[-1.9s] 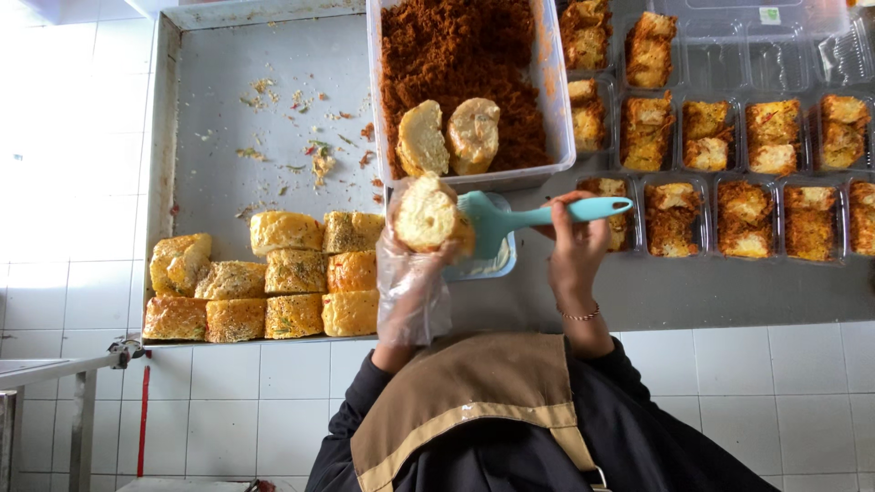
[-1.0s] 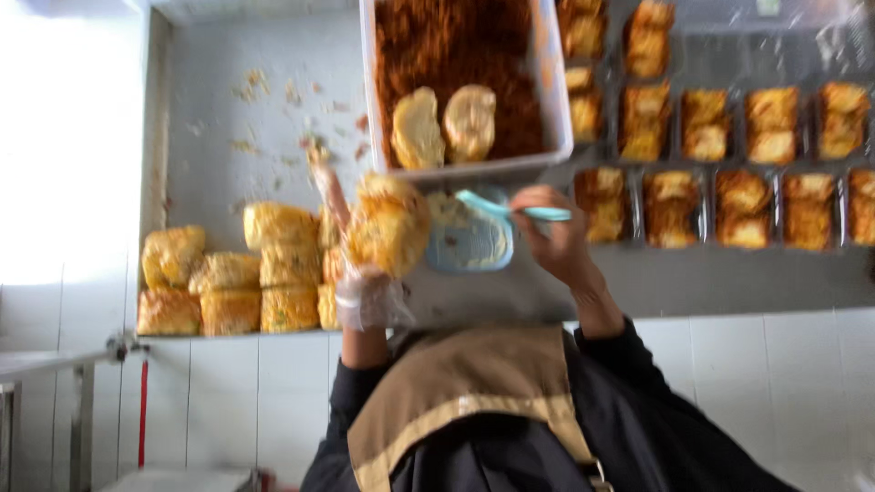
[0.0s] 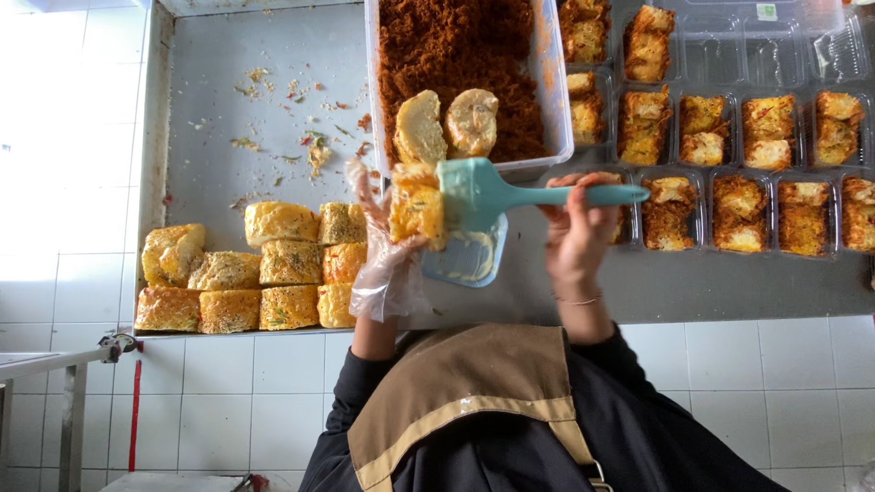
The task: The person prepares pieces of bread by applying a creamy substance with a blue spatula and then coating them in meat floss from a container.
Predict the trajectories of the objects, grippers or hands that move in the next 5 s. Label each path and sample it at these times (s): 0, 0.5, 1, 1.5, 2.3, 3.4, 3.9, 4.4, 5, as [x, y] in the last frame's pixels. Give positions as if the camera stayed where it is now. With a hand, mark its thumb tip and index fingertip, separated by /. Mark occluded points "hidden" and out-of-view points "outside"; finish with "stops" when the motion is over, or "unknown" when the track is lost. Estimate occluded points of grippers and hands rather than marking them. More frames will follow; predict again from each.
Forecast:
blue spatula: [522, 197] [512, 209] [500, 216] [481, 226] [527, 196] [526, 225] [521, 214] [541, 229] [524, 229]
piece of bread roll: [417, 206] [400, 193] [402, 216] [396, 213] [398, 210] [422, 211] [389, 190] [420, 123] [405, 42]
small blue tub of cream: [465, 246] [465, 246] [465, 246] [462, 230] [487, 235] stops
left hand: [424, 242]/[358, 168] [424, 227]/[338, 173] [414, 260]/[341, 179] [407, 250]/[342, 179] [401, 245]/[354, 172] [430, 254]/[376, 166] [397, 231]/[380, 191] [427, 167]/[369, 76] [403, 66]/outside
right hand: [575, 192]/[582, 182] [564, 205]/[567, 197] [522, 211]/[520, 208] [486, 238]/[482, 235] [559, 183]/[558, 183] [573, 234]/[575, 229] [560, 222]/[570, 210] [558, 224]/[560, 221] [557, 275]/[554, 267]

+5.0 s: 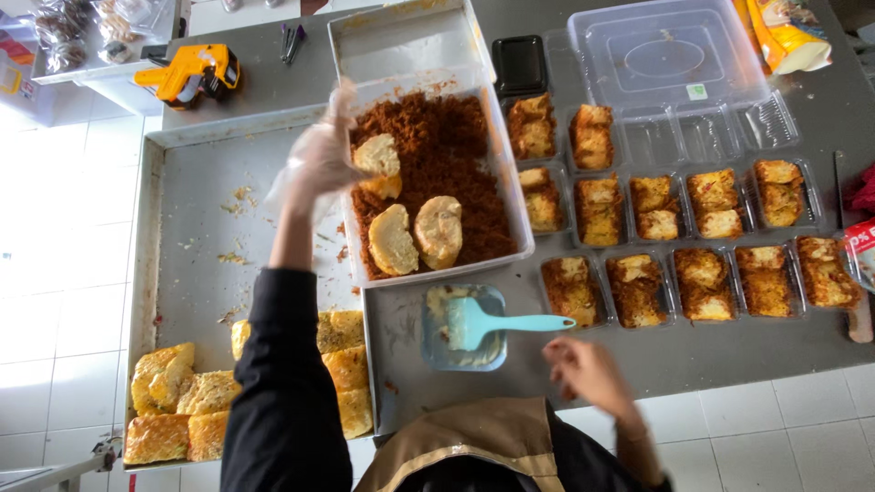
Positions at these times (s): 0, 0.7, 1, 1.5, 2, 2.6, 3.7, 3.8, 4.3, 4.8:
piece of bread roll: [377, 164] [389, 163] [385, 150] [392, 161] stops
left hand: [378, 182]/[341, 89] [392, 170]/[362, 159] [366, 157]/[351, 152] [372, 158]/[355, 149] [362, 132]/[332, 122] [362, 136]/[356, 129] [359, 142]/[343, 124] [361, 136]/[346, 122] [366, 136]/[353, 126] [362, 132]/[359, 124]
right hand: [543, 352]/[540, 344] [457, 200]/[457, 166] [426, 139]/[412, 128] [396, 128]/[403, 119] [383, 137]/[391, 130] [378, 150]/[363, 128] [388, 134]/[382, 129] [383, 149]/[383, 139] [387, 142]/[378, 140] [465, 160]/[444, 133]

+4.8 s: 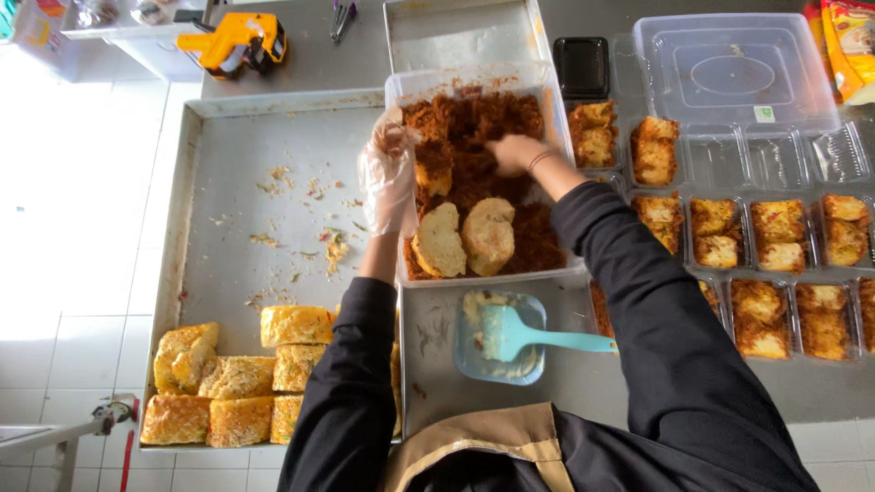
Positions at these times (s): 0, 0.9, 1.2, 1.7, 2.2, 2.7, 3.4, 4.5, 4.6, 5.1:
left hand: [406, 135]/[404, 126] [421, 189]/[413, 168] [446, 218]/[435, 191] [422, 212]/[421, 193] [420, 210]/[426, 193] [429, 211]/[426, 192] [433, 212]/[443, 198] [431, 226]/[435, 214] [427, 227]/[438, 215] [437, 240]/[439, 213]
right hand: [503, 170]/[484, 139] [455, 196]/[457, 198] [469, 202]/[447, 191] [459, 227]/[463, 210] [452, 200]/[449, 193] [445, 203]/[441, 193] [478, 176]/[478, 142] [452, 210]/[461, 194] [453, 223]/[446, 210] [451, 230]/[461, 219]

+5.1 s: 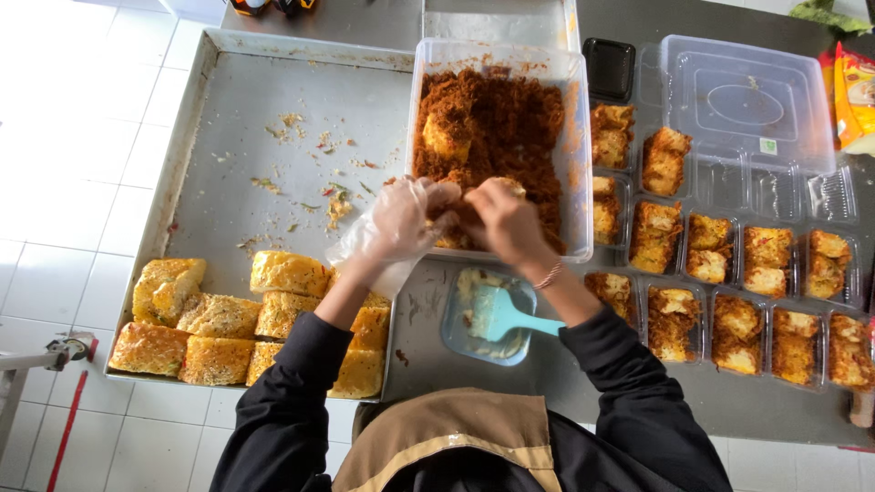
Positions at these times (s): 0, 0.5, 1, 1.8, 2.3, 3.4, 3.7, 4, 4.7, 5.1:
left hand: [440, 215]/[447, 188] [471, 233]/[474, 178] [483, 205]/[487, 191] [485, 226]/[493, 183] [472, 193]/[481, 161] [492, 213]/[516, 165] [488, 201]/[488, 154] [488, 203]/[488, 162] [488, 190]/[500, 172] [481, 188]/[480, 173]
right hand: [456, 207]/[467, 197] [487, 209]/[484, 195] [481, 185]/[485, 176] [502, 133]/[482, 88] [542, 160]/[543, 165] [500, 233]/[499, 222] [500, 192]/[501, 174] [508, 195]/[503, 176] [494, 220]/[489, 204] [495, 218]/[493, 193]

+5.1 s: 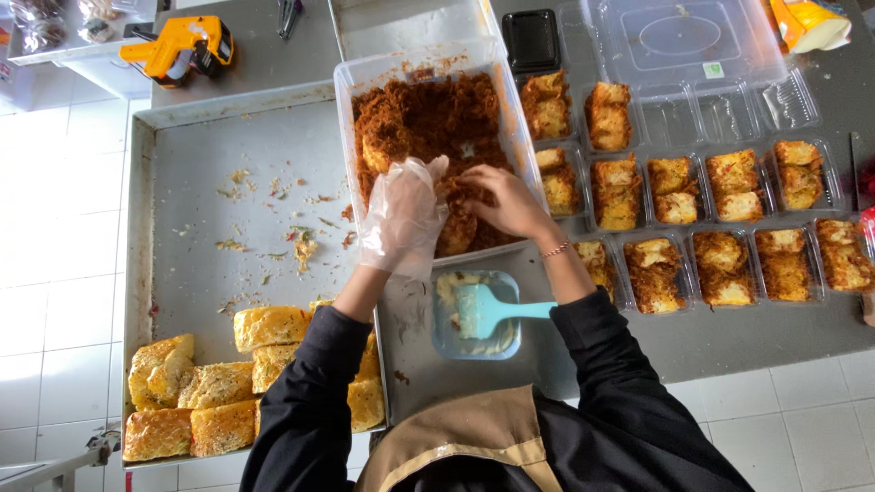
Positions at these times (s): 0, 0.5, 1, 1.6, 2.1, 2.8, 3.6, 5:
piece of bread roll: [458, 220] [458, 220] hidden hidden [459, 138] [427, 152] [430, 137] [431, 139]
left hand: [435, 190]/[431, 174] [469, 221]/[461, 191] [501, 218]/[464, 150] [469, 212]/[458, 181] [457, 154]/[417, 112] [407, 134]/[419, 126] [399, 116]/[407, 98] [403, 119]/[393, 98]
right hand: [461, 213]/[453, 190] [466, 174]/[465, 168] [515, 156]/[508, 148] [544, 169]/[536, 158] [467, 177]/[524, 123] [470, 168]/[457, 136] [456, 80]/[451, 65] [429, 83]/[438, 70]

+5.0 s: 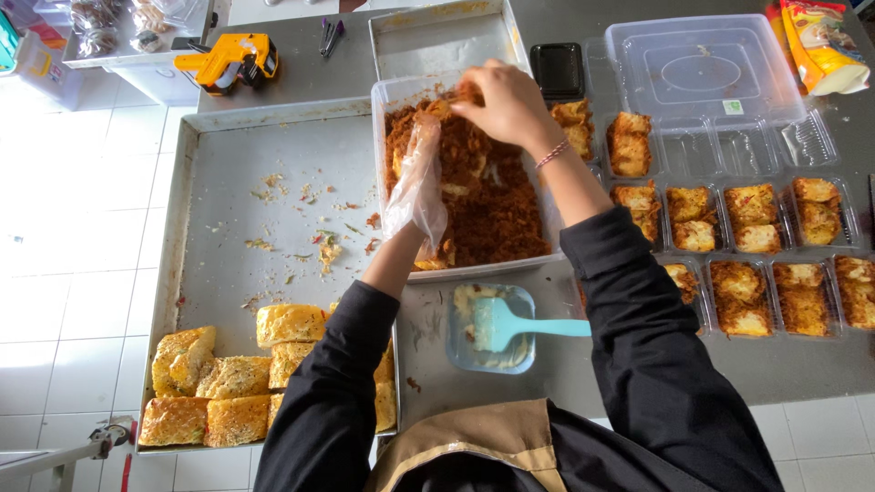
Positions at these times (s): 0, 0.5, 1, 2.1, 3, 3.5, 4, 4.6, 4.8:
left hand: [434, 131]/[424, 114] [437, 131]/[424, 121] [434, 131]/[438, 125] [424, 140]/[428, 117] [434, 160]/[423, 125] [413, 139]/[422, 126] [424, 130]/[439, 118] [423, 141]/[437, 123] [430, 141]/[434, 122]
right hand: [459, 103]/[468, 92] [454, 97]/[454, 84] [448, 111]/[444, 105] [459, 165]/[459, 150] [482, 122]/[479, 113] [483, 202]/[495, 201] [447, 146]/[446, 129] [468, 147]/[459, 145] [469, 124]/[457, 116]

